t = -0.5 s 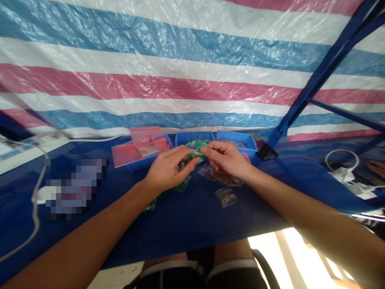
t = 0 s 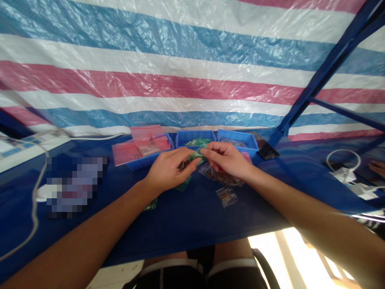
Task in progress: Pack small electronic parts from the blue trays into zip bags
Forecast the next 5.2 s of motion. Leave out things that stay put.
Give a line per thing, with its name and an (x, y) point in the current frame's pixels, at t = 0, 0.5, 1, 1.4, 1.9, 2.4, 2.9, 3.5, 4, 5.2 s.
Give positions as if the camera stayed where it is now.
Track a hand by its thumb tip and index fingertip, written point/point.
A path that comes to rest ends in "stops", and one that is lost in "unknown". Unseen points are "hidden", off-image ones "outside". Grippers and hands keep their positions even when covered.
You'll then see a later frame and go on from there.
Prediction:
small green zip bag: (197, 156) (196, 158) (200, 156) (201, 153) (203, 157) (201, 147) (203, 153) (204, 155) (200, 149) hidden
left hand: (200, 163)/(195, 162) (200, 164)/(193, 166) (203, 167)/(204, 149) (197, 161)/(201, 154) (198, 161)/(202, 145) (195, 155)/(195, 142) (195, 158)/(202, 151) (201, 165)/(204, 148) (195, 157)/(194, 138) (200, 170)/(204, 166)
right hand: (202, 151)/(210, 161) (201, 155)/(209, 163) (206, 145)/(216, 156) (207, 142)/(215, 158) (205, 150)/(203, 146) (208, 142)/(206, 150) (208, 142)/(204, 147) (208, 144)/(206, 143) (203, 152)/(204, 150) (205, 150)/(197, 142)

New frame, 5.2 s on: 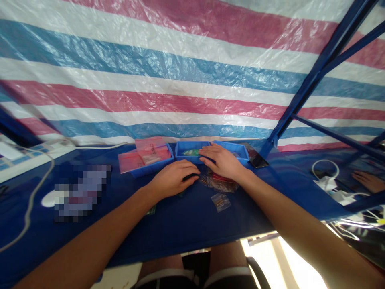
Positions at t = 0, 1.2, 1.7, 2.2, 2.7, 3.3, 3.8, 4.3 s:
small green zip bag: hidden (190, 169) (193, 165) (200, 165) (196, 161) (197, 161) (199, 165) (198, 169)
left hand: (197, 178)/(201, 175) (189, 164)/(196, 163) (186, 163)/(196, 156) (193, 170)/(202, 165) (192, 166)/(197, 159) (192, 168)/(197, 155) (192, 170)/(201, 156) (192, 171)/(203, 161)
right hand: (202, 160)/(195, 153) (194, 178)/(191, 157) (196, 169)/(199, 164) (200, 161)/(196, 159) (200, 159)/(194, 165) (193, 172)/(196, 180) (192, 173)/(196, 184) (192, 175)/(196, 185)

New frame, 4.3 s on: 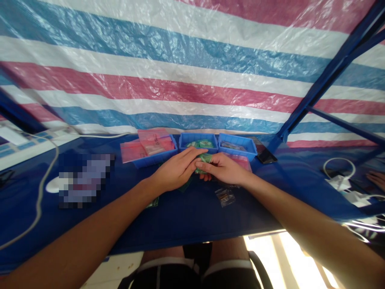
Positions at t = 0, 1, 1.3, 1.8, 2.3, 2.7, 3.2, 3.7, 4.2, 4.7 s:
small green zip bag: (203, 161) (201, 150) (202, 154) (206, 154) (202, 150) (202, 154) (200, 161) (200, 167) (194, 186) (201, 185)
left hand: (197, 163)/(208, 153) (197, 157)/(200, 144) (199, 159)/(200, 142) (204, 168)/(206, 145) (197, 158)/(200, 145) (198, 161)/(200, 146) (204, 170)/(204, 148) (201, 168)/(202, 152) (194, 164)/(202, 148) (194, 160)/(200, 147)
right hand: (196, 167)/(200, 177) (208, 146)/(215, 161) (205, 153)/(211, 156) (209, 146)/(210, 145) (210, 143)/(209, 154) (206, 147)/(210, 159) (206, 150)/(212, 162) (204, 156)/(209, 167) (196, 182)/(198, 172) (197, 190)/(198, 190)

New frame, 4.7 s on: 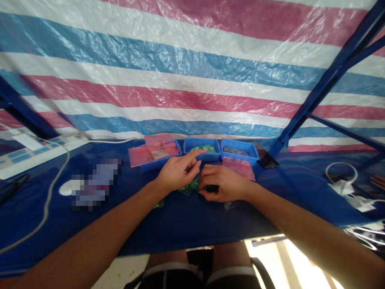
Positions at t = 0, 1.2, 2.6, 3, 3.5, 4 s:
small green zip bag: (205, 188) (207, 158) hidden hidden hidden hidden
left hand: (199, 164)/(205, 152) (200, 164)/(206, 155) (210, 183)/(214, 171) (208, 181)/(212, 178) (199, 161)/(204, 153) (201, 164)/(204, 148)
right hand: (202, 193)/(202, 194) (211, 156)/(208, 160) (214, 152)/(208, 147) (209, 157)/(206, 150) (210, 161)/(207, 153) (208, 163)/(208, 157)

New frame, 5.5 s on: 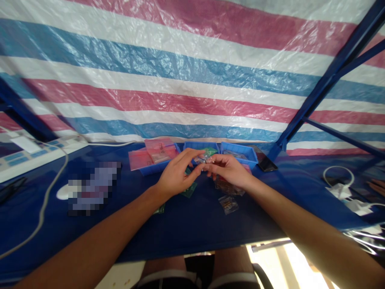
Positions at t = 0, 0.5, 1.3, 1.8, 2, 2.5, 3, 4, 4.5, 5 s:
small clear zip bag of parts: (203, 160) (207, 164) (202, 165) (201, 166) (201, 166) (202, 166) (202, 164) (203, 168) (213, 158) hidden
left hand: (202, 166)/(205, 153) (204, 170)/(209, 163) (202, 170)/(204, 163) (201, 170)/(204, 164) (200, 171)/(205, 164) (201, 171)/(205, 167) (202, 171)/(204, 165) (204, 175)/(202, 177) (210, 186)/(212, 176) (210, 190)/(214, 181)
right hand: (205, 168)/(206, 168) (206, 167)/(206, 168) (204, 170)/(205, 168) (203, 170)/(204, 170) (203, 169)/(205, 169) (204, 170)/(205, 165) (205, 167)/(202, 161) (205, 167)/(205, 171) (214, 153)/(214, 155) (218, 153)/(215, 154)

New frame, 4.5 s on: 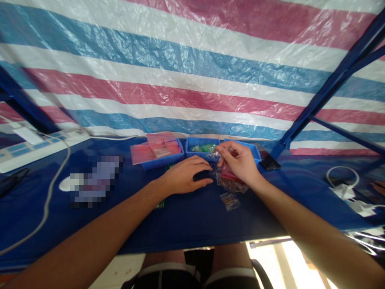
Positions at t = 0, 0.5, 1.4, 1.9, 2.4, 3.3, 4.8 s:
small green zip bag: hidden hidden hidden hidden hidden (205, 170) (212, 164)
left hand: (212, 182)/(214, 172) (211, 186)/(216, 177) (212, 196)/(212, 184) (211, 189)/(212, 182) (210, 179)/(211, 179) (209, 160)/(214, 153) (215, 170)/(215, 157)
right hand: (218, 149)/(217, 151) (221, 149)/(218, 150) (217, 154)/(213, 155) (219, 155)/(216, 157) (219, 158)/(218, 160) (206, 175)/(207, 174) (215, 160)/(218, 166)

